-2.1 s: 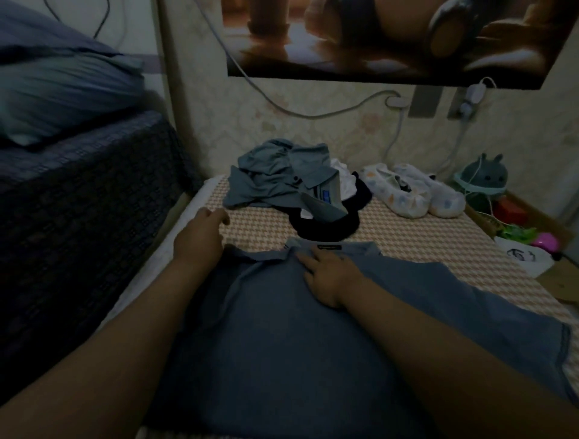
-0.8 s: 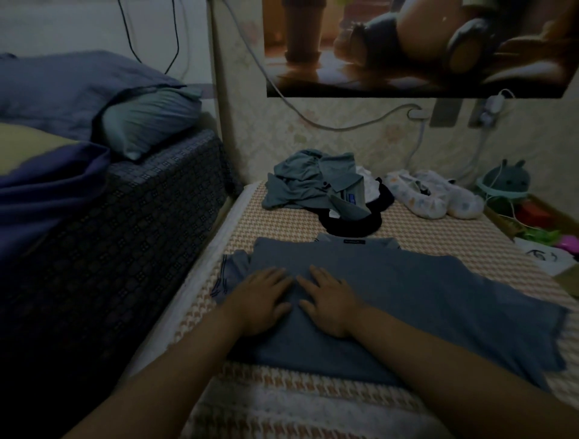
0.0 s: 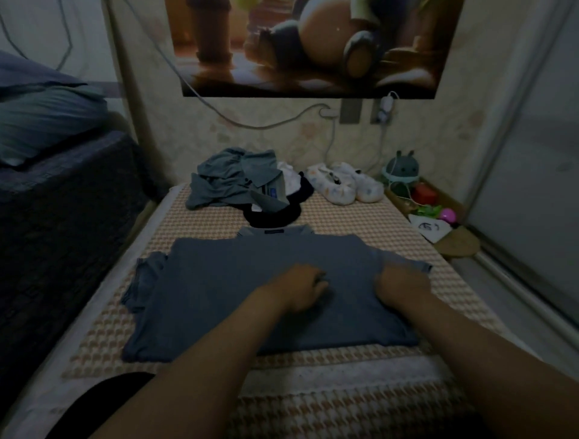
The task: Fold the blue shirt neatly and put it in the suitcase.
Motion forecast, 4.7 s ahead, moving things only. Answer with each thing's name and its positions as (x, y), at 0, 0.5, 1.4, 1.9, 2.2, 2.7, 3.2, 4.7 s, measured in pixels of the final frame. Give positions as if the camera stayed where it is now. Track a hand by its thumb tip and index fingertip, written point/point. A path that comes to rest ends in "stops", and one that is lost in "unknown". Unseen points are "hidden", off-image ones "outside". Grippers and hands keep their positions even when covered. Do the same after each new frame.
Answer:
blue short-sleeved shirt with black label: (267, 285) (275, 290) (285, 276) (291, 273) (280, 285) (267, 282) (267, 279) (240, 302)
left hand: (327, 282)/(323, 277) (395, 342)/(393, 295) (388, 249)/(393, 240) (370, 237)/(376, 239) (318, 245)/(330, 252) (339, 248)/(337, 243) (362, 259)/(374, 252) (284, 271)/(275, 272)
right hand: (377, 273)/(380, 274) (386, 264)/(389, 247) (407, 263)/(415, 267) (399, 264)/(411, 264) (364, 253)/(365, 258) (362, 279)/(370, 268) (356, 277)/(379, 275) (285, 278)/(283, 255)

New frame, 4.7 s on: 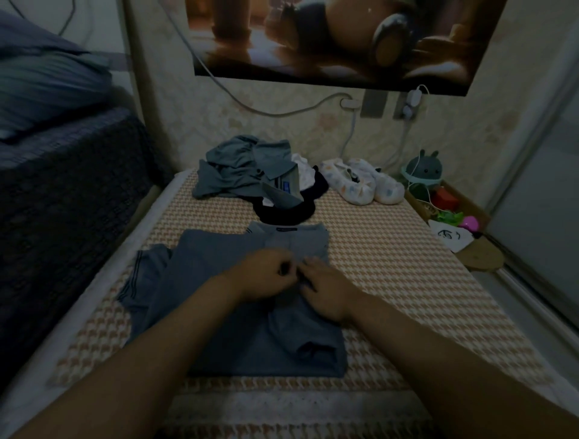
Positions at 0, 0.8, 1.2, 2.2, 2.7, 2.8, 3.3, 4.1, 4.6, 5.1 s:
blue short-sleeved shirt with black label: (249, 308) (237, 300) (241, 297) (230, 309) (227, 306) (223, 305) (226, 306) (240, 301) (242, 300) (293, 296)
left hand: (300, 278)/(290, 278) (302, 299)/(304, 275) (310, 272)/(301, 267) (172, 268)/(176, 273) (136, 279)/(128, 283) (127, 277)/(123, 282) (128, 282)/(130, 279) (170, 302)/(166, 300) (177, 291)/(170, 291) (307, 282)/(278, 280)
right hand: (299, 284)/(298, 258) (308, 281)/(308, 279) (297, 259)/(305, 236) (217, 259)/(208, 249) (148, 262)/(143, 236) (150, 255)/(143, 235) (135, 267)/(104, 256) (200, 266)/(198, 263) (206, 250)/(200, 247) (305, 229)/(297, 225)

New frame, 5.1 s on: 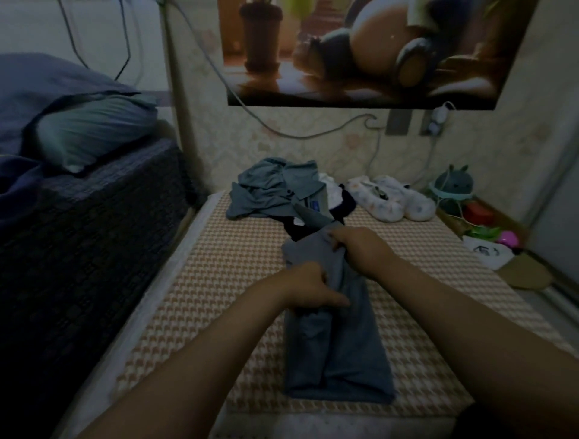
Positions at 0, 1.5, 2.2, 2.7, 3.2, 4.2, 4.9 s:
left hand: (350, 302)/(320, 301) (309, 270)/(300, 283) (313, 265)/(305, 247) (329, 296)/(322, 294) (296, 382)/(302, 372) (325, 401)/(333, 321) (297, 297)/(299, 276)
right hand: (340, 248)/(332, 245) (338, 265)/(353, 260) (345, 263)/(342, 257) (353, 278)/(355, 281) (348, 324)/(351, 315) (346, 395)/(330, 320) (357, 295)/(357, 300)

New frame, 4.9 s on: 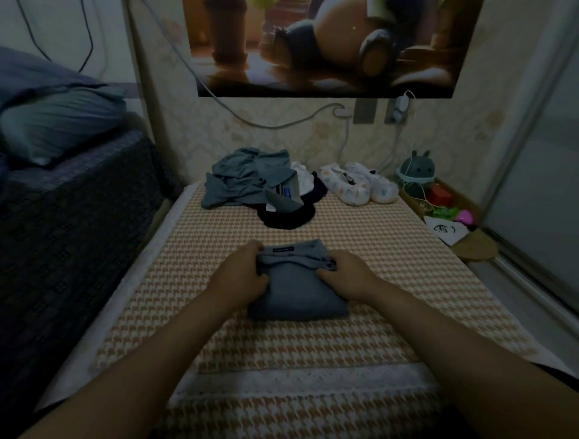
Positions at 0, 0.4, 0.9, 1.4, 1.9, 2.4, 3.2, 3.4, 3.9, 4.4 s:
blue short-sleeved shirt with black label: (296, 282) (298, 280) (289, 278) (291, 276) (288, 278) (282, 289) (416, 303) (469, 310) (461, 320) outside
left hand: (262, 272)/(265, 254) (300, 287)/(293, 265) (288, 321)/(286, 277) (264, 257)/(264, 245) (277, 257)/(272, 251) (284, 268)/(263, 274) (403, 254)/(403, 259) (465, 260)/(459, 266) (457, 271)/(437, 276) outside
right hand: (317, 268)/(317, 272) (314, 266)/(313, 250) (312, 316)/(298, 277) (313, 256)/(317, 253) (297, 263)/(294, 247) (299, 271)/(297, 253) (422, 292)/(414, 275) (473, 285)/(471, 281) (468, 284)/(466, 284) outside

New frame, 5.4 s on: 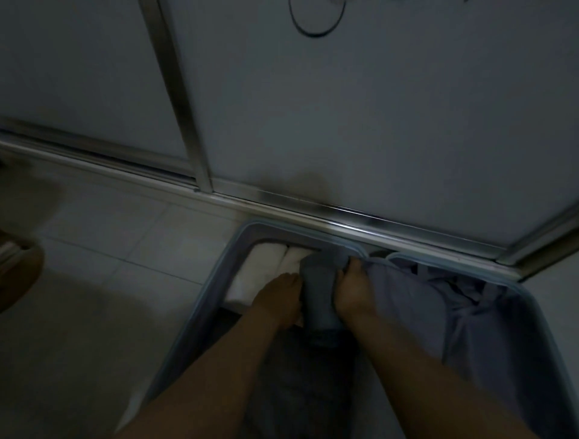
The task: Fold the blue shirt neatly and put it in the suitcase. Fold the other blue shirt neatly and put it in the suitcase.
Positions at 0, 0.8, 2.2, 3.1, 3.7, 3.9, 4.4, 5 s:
blue short-sleeved shirt with black label: (323, 292) (333, 295) (336, 284) hidden hidden hidden hidden hidden
left hand: (302, 300)/(302, 284) (301, 303)/(300, 275) (299, 292)/(292, 266) unknown
right hand: (339, 271)/(346, 264) (325, 279)/(328, 259) (304, 299)/(317, 270) unknown

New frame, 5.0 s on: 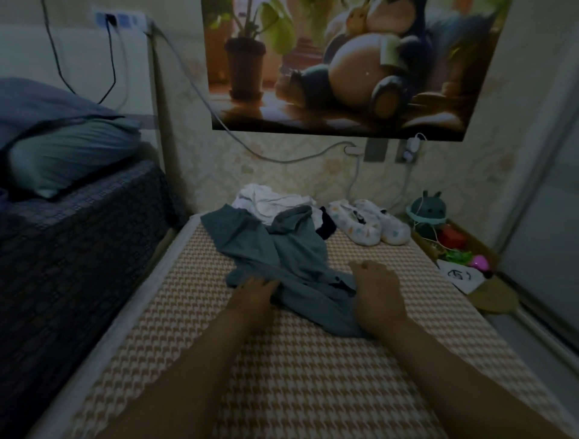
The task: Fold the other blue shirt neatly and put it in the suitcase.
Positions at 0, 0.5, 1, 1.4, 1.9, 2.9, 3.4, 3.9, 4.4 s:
teal-blue buttoned polo shirt: (285, 264) (280, 264) (268, 285) (282, 300) (300, 305) (339, 374) (323, 346) (315, 357) (296, 361)
left hand: (272, 303)/(278, 274) (274, 296)/(274, 291) (268, 382)/(286, 341) (323, 338)/(305, 339) (276, 330)/(286, 306) (337, 291)/(340, 271) (289, 232)/(280, 233) (270, 291)/(272, 281) (219, 277)/(208, 269)
right hand: (356, 291)/(351, 274) (313, 320)/(328, 323) (325, 317)/(317, 300) (351, 310)/(352, 309) (307, 371)/(298, 321) (372, 309)/(380, 281) (375, 255)/(372, 253) (316, 293)/(308, 281) (313, 287)/(305, 284)

